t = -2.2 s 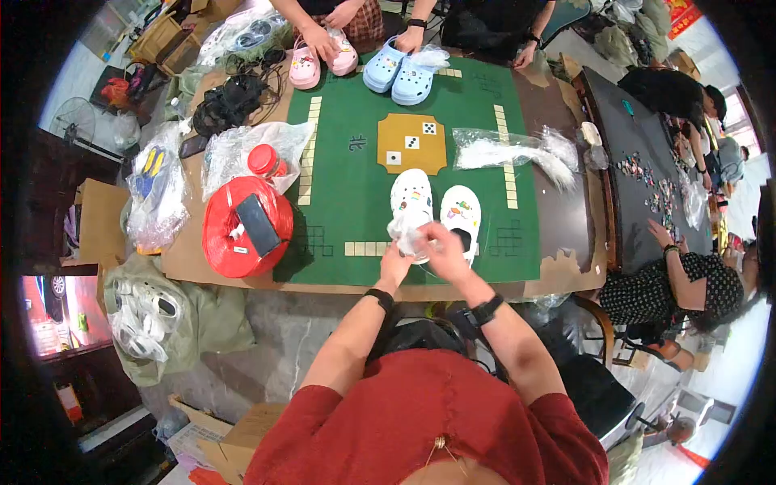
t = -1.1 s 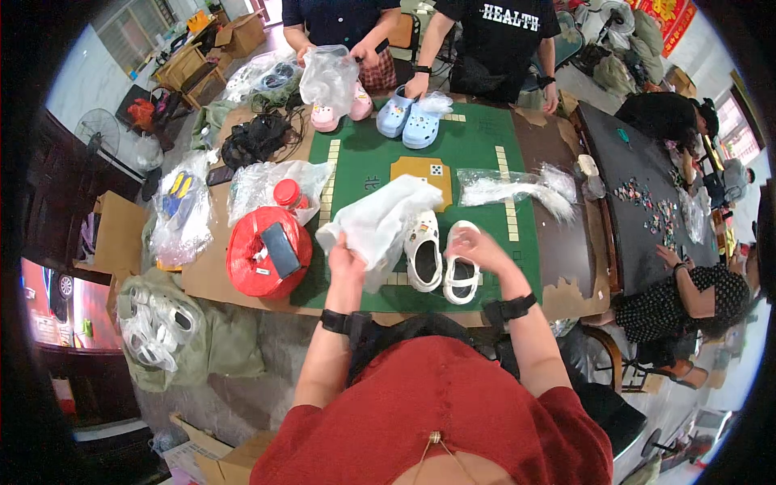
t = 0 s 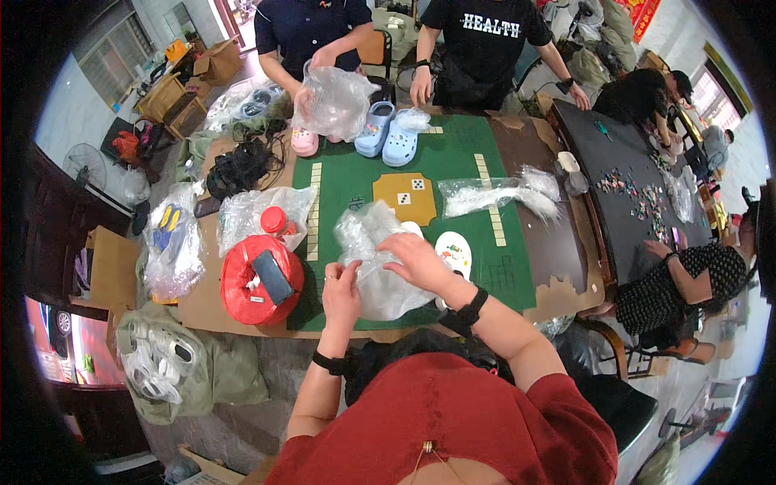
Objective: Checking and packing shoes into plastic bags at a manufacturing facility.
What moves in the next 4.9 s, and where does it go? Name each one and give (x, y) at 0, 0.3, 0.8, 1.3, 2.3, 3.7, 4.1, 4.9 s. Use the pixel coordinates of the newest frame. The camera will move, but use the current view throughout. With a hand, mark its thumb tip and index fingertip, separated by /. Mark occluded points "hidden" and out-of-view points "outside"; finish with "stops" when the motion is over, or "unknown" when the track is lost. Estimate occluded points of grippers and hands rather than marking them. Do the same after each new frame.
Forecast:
white clog with charms: (411, 235) (411, 235) (443, 252) (514, 323) (452, 295) (455, 295) (456, 292) (441, 276)
white clog with charms: (453, 261) (450, 268) (468, 264) (494, 296) (467, 282) (475, 282) (481, 282) (478, 271)
clear plastic bag: (378, 261) (363, 276) (381, 267) (467, 246) (451, 238) (452, 231) (464, 231) (453, 227)
left hand: (353, 281)/(355, 263) (335, 273)/(333, 266) (339, 260)/(332, 244) (442, 242)/(442, 224) (405, 269)/(404, 266) (423, 275)/(416, 276) (424, 269)/(419, 265) (424, 292)/(421, 290)
right hand: (391, 263)/(382, 248) (431, 270)/(450, 274) (457, 273)/(467, 277) (509, 332)/(513, 324) (471, 315)/(481, 315) (474, 310)/(483, 304) (474, 308)/(484, 305) (455, 285)/(466, 282)

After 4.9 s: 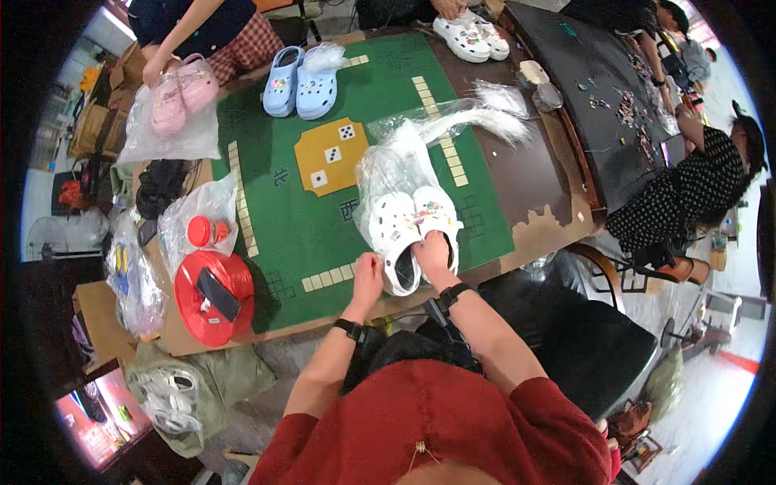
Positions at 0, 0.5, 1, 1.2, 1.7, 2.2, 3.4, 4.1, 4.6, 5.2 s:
white clog with charms: (395, 240) (388, 245) (366, 224) (335, 225) (302, 282) (293, 247) (305, 298) (188, 429) (165, 413) (164, 389)
white clog with charms: (438, 226) (428, 233) (427, 201) (412, 202) (367, 258) (341, 217) (336, 260) (175, 409) (152, 394) (155, 371)
clear plastic bag: (398, 179) (393, 186) (401, 237) (376, 236) (336, 264) (336, 249) (335, 291) (194, 425) (167, 407) (169, 385)
left hand: (379, 263)/(375, 261) (376, 272)/(371, 264) (323, 232)/(320, 235) (287, 245)/(284, 245) (230, 273)/(229, 264) (291, 306)/(285, 301) (340, 341)/(332, 316) (209, 451)/(209, 439) (181, 437)/(173, 440) (162, 444)/(157, 441)
right hand: (414, 246)/(427, 239) (448, 236)/(451, 227) (461, 185)/(468, 181) (452, 181)/(460, 179) (436, 189)/(445, 180) (434, 239)/(445, 231) (381, 290)/(369, 255) (189, 410)/(187, 396) (152, 388)/(159, 387) (159, 374)/(162, 365)

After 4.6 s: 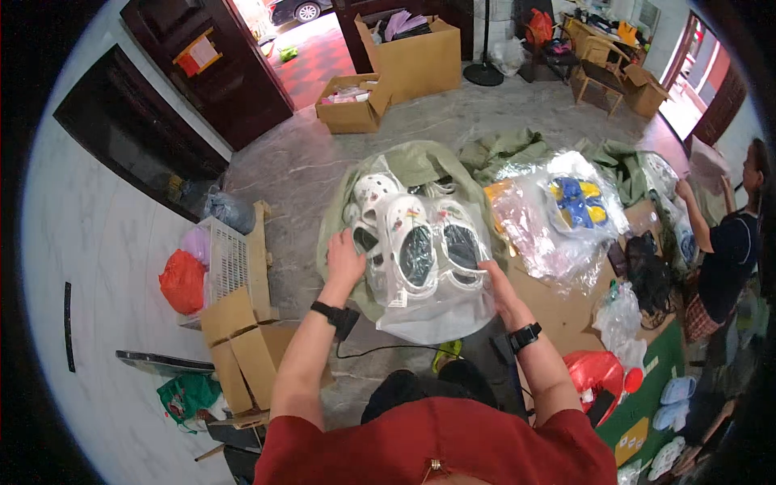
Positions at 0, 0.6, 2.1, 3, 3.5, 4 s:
white clog with charms: (411, 245) (420, 217) (444, 199) (447, 240) stops
white clog with charms: (457, 244) (458, 220) (472, 217) (476, 251) stops
clear plastic bag: (434, 267) (434, 238) (458, 216) (458, 247) stops
left hand: (358, 254)/(347, 231) (323, 189)/(325, 176) (445, 228)/(432, 179) (407, 409)/(422, 388) outside outside
right hand: (481, 263)/(471, 262) (464, 239)/(469, 238) (475, 381)/(482, 382) outside outside outside

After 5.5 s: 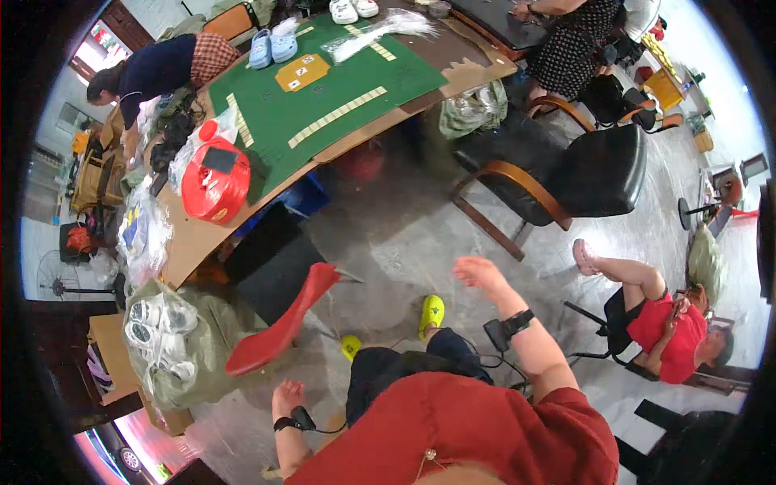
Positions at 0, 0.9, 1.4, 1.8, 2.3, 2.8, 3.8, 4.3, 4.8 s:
chair with red back and black seat: (281, 289) (282, 274) (299, 313) (346, 374) (360, 387) (394, 381) (379, 379) (395, 383) (390, 380)
stuffed plastic bag with red and blue print: (284, 201) (284, 201) (284, 201) (284, 201) (284, 201) (277, 182) (287, 264) (295, 267) (271, 283)
left hand: (286, 374)/(293, 374) (333, 324)/(298, 309) (352, 365)/(345, 363) (431, 437)/(420, 443) (437, 472)/outside (470, 445)/(471, 464) (448, 450)/(459, 465) (463, 454)/(468, 471) (465, 450)/(460, 463)
right hand: (463, 264)/(457, 262) (430, 201)/(429, 198) (378, 211)/(377, 210) (329, 222)/(331, 222) (294, 209)/(292, 193) (281, 172)/(282, 166) (285, 259)/(264, 243) (293, 257)/(281, 233) (267, 273)/(259, 254)

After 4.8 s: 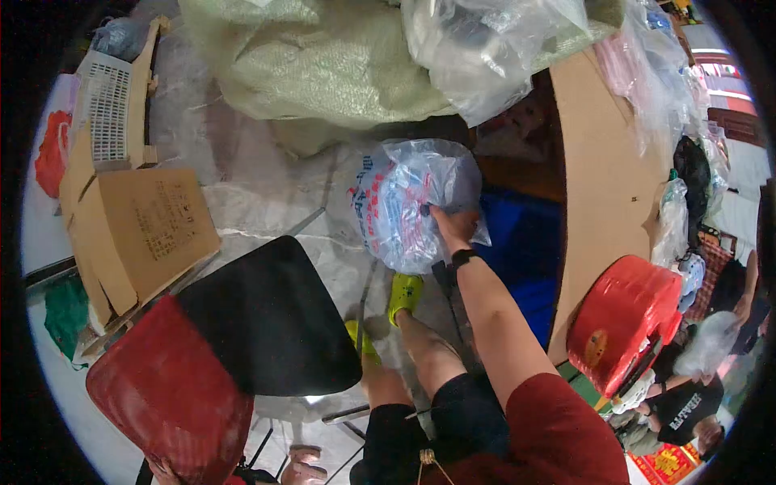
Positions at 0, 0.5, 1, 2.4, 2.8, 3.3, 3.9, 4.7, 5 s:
chair with red back and black seat: (221, 346) (221, 347) (220, 366) (238, 340) (320, 392) hidden hidden hidden hidden
stuffed plastic bag with red and blue print: (412, 204) (420, 197) (374, 223) (462, 203) stops
clear plastic bag with label: hidden hidden hidden (439, 191) (713, 92) (718, 187) (673, 223) (701, 160) (727, 155)
small jar with red lid: (667, 315) (667, 315) (667, 315) (667, 315) (667, 315) (667, 315) (659, 306) (636, 367) (636, 367)
left hand: (166, 464)/(150, 451) (163, 456)/(148, 456) (151, 456)/(129, 450) (209, 421)/(201, 404) (412, 258)/(387, 200) (689, 143)/(649, 135) (637, 204)/(631, 205) (646, 75)/(645, 62) (671, 61)/(665, 53)
right hand: (432, 211)/(467, 200) (445, 189)/(481, 179) (393, 209)/(433, 201) (454, 239)/(449, 241) (702, 164)/(689, 142) (686, 238)/(676, 230) (651, 299)/(661, 304) (673, 296)/(690, 287) (697, 173)/(674, 161)

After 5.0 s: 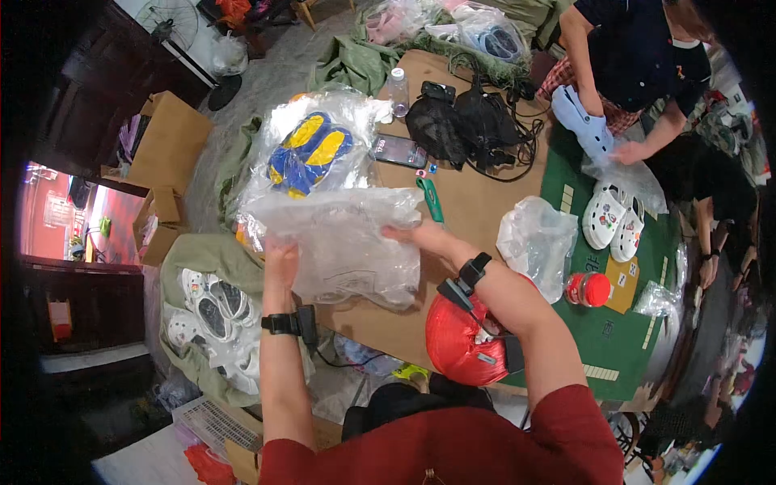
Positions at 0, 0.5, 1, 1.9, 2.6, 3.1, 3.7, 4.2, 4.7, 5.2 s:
clear plastic bag with label: (346, 245) (360, 273) (372, 289) (368, 274) (391, 217) stops
crumpled white plastic bag: (536, 242) (527, 229) (349, 165) (366, 228) (376, 198) (382, 238) (399, 210) (392, 209) (393, 209) (398, 212)
green utility knife: (430, 199) (430, 199) (431, 199) (431, 199) (415, 175) (394, 250) (406, 223) (434, 184) (435, 188) (420, 200)
left hand: (292, 238)/(291, 220) (322, 295)/(323, 293) (328, 265)/(334, 262) (342, 261)/(320, 238) (357, 216)/(345, 206) (377, 279)/(366, 264) (371, 225)/(365, 211) (363, 230)/(354, 220) stops
right hand: (382, 237)/(389, 219) (485, 205)/(504, 180) (410, 256)/(390, 254) (429, 192)/(440, 179) (415, 187)/(425, 173) (389, 253)/(402, 238) (417, 214)/(406, 206) (444, 183)/(430, 181) (438, 193)/(427, 188) (421, 204)/(417, 200)

